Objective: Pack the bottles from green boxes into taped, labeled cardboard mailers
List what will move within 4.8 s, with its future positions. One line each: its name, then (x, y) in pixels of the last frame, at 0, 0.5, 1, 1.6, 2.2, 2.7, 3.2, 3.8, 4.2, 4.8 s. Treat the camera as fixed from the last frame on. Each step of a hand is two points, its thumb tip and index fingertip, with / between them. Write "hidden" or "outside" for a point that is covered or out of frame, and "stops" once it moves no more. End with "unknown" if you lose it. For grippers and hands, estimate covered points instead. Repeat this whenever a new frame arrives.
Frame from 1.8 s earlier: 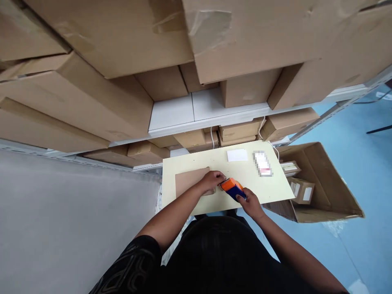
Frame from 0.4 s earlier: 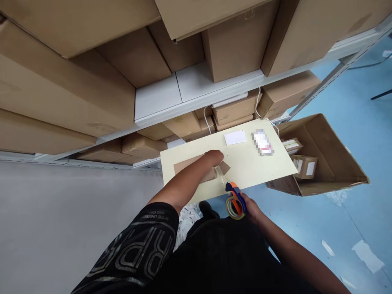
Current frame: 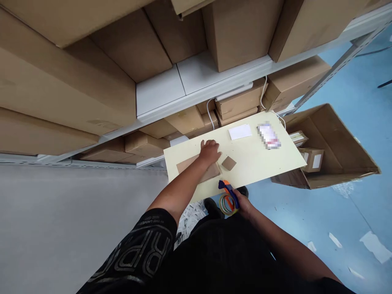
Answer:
orange and blue tape dispenser: (228, 198) (218, 174) (225, 202) (225, 171) (224, 166) (234, 203) (214, 200) (240, 164) (236, 161) (199, 96)
brown cardboard mailer: (197, 167) (192, 174) (189, 167) (191, 164) (198, 168) stops
left hand: (218, 155)/(216, 150) (192, 203)/(191, 179) (203, 185)/(192, 168) (199, 178)/(192, 159) (206, 192)/(202, 172) (209, 182)/(200, 165) (207, 180)/(200, 165) (202, 180)/(198, 167) (202, 180)/(198, 168) (197, 182)/(195, 169)
right hand: (231, 188)/(227, 193) (218, 167)/(215, 173) (225, 190)/(221, 196) (225, 164)/(221, 169) (224, 160)/(220, 164) (232, 190)/(228, 196) (205, 194)/(210, 193) (240, 173)/(245, 174) (236, 169)/(240, 170) (196, 108)/(206, 110)

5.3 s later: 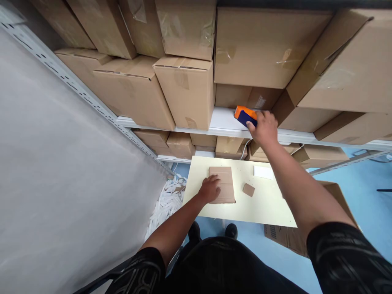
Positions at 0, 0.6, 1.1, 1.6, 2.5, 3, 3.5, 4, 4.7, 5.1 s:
white adhesive label: (263, 171) (263, 171) (263, 171) (263, 171) (263, 171) (263, 171) (264, 171) (264, 170) (275, 171) (279, 170)
left hand: (219, 188)/(221, 181) (212, 184)/(209, 182) (213, 176)/(212, 178) (208, 192)/(207, 185) (257, 178)/(257, 177) (263, 175)/(265, 174) (262, 172)/(263, 174) (262, 170)/(265, 172) (273, 171)/(275, 167) (268, 171)/(271, 168)
right hand: (250, 126)/(254, 125) (239, 191)/(235, 198) (245, 180)/(241, 184) (238, 198)/(242, 190) (266, 199)/(263, 200) (277, 196)/(273, 198) (273, 191)/(270, 193) (273, 182)/(270, 182) (287, 167)/(285, 167) unknown

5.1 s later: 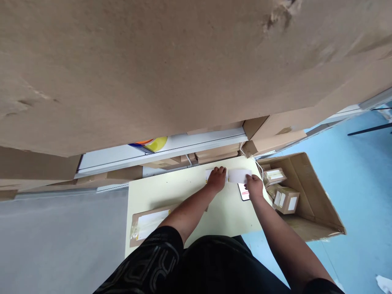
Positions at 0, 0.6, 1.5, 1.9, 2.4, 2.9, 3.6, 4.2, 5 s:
white adhesive label: (230, 177) (229, 184) (144, 247) (146, 248) (156, 240) (158, 240) (144, 254) (118, 249) (132, 229)
left hand: (223, 177)/(226, 170) (207, 194)/(209, 196) outside outside outside/(99, 292) outside (100, 291)/(106, 290) (90, 289)/(99, 287) (76, 279)/(84, 279)

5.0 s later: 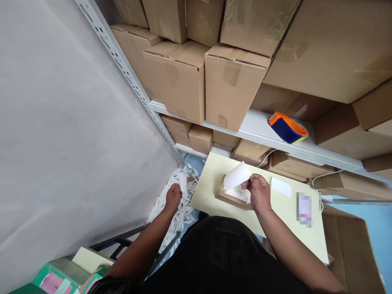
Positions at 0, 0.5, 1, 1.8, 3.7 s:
brown cardboard mailer: (235, 194) (235, 194) (235, 194) (237, 191) (386, 232)
white adhesive label: (236, 176) (244, 185) (243, 187) (239, 189) outside
left hand: (179, 186)/(181, 190) (196, 186)/(198, 188) (235, 189)/(234, 193) (228, 191)/(229, 188) outside/(386, 214)
right hand: (250, 176)/(249, 179) (250, 189)/(251, 190) (249, 202)/(249, 200) (251, 196)/(251, 201) outside

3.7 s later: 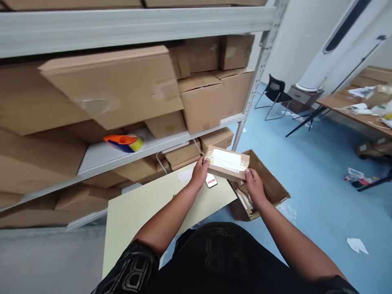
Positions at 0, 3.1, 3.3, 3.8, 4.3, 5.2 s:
green bottle box: hidden outside outside outside hidden (137, 280)
left hand: (207, 159)/(209, 156) outside outside unknown
right hand: (247, 170)/(243, 171) outside outside outside unknown

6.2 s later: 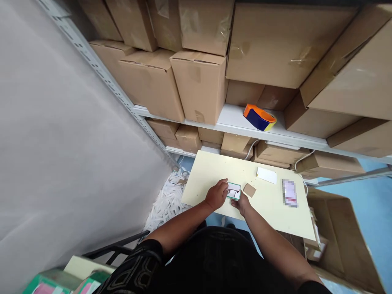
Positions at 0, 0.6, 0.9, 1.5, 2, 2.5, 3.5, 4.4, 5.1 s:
green bottle box: (233, 192) (238, 185) (235, 186) (233, 189) (231, 190) (235, 189) (235, 191) (237, 193) hidden
pink bottle: (233, 192) (237, 186) (235, 186) (235, 188) (232, 189) (237, 187) (238, 186) (245, 183) (245, 190)
left hand: (226, 190)/(229, 188) (235, 186)/(236, 180) (232, 192)/(235, 180) (231, 199)/(235, 187) (229, 199)/(230, 188) (233, 197)/(235, 187) (236, 199)/(235, 185) (246, 178)/(242, 167) (250, 176)/(245, 165)
right hand: (238, 188)/(233, 191) (240, 187)/(243, 188) (240, 188)/(242, 187) (241, 194)/(237, 185) (231, 191)/(238, 187) (236, 192)/(240, 184) (237, 189)/(242, 182) (252, 203)/(253, 185) (247, 196)/(244, 186)

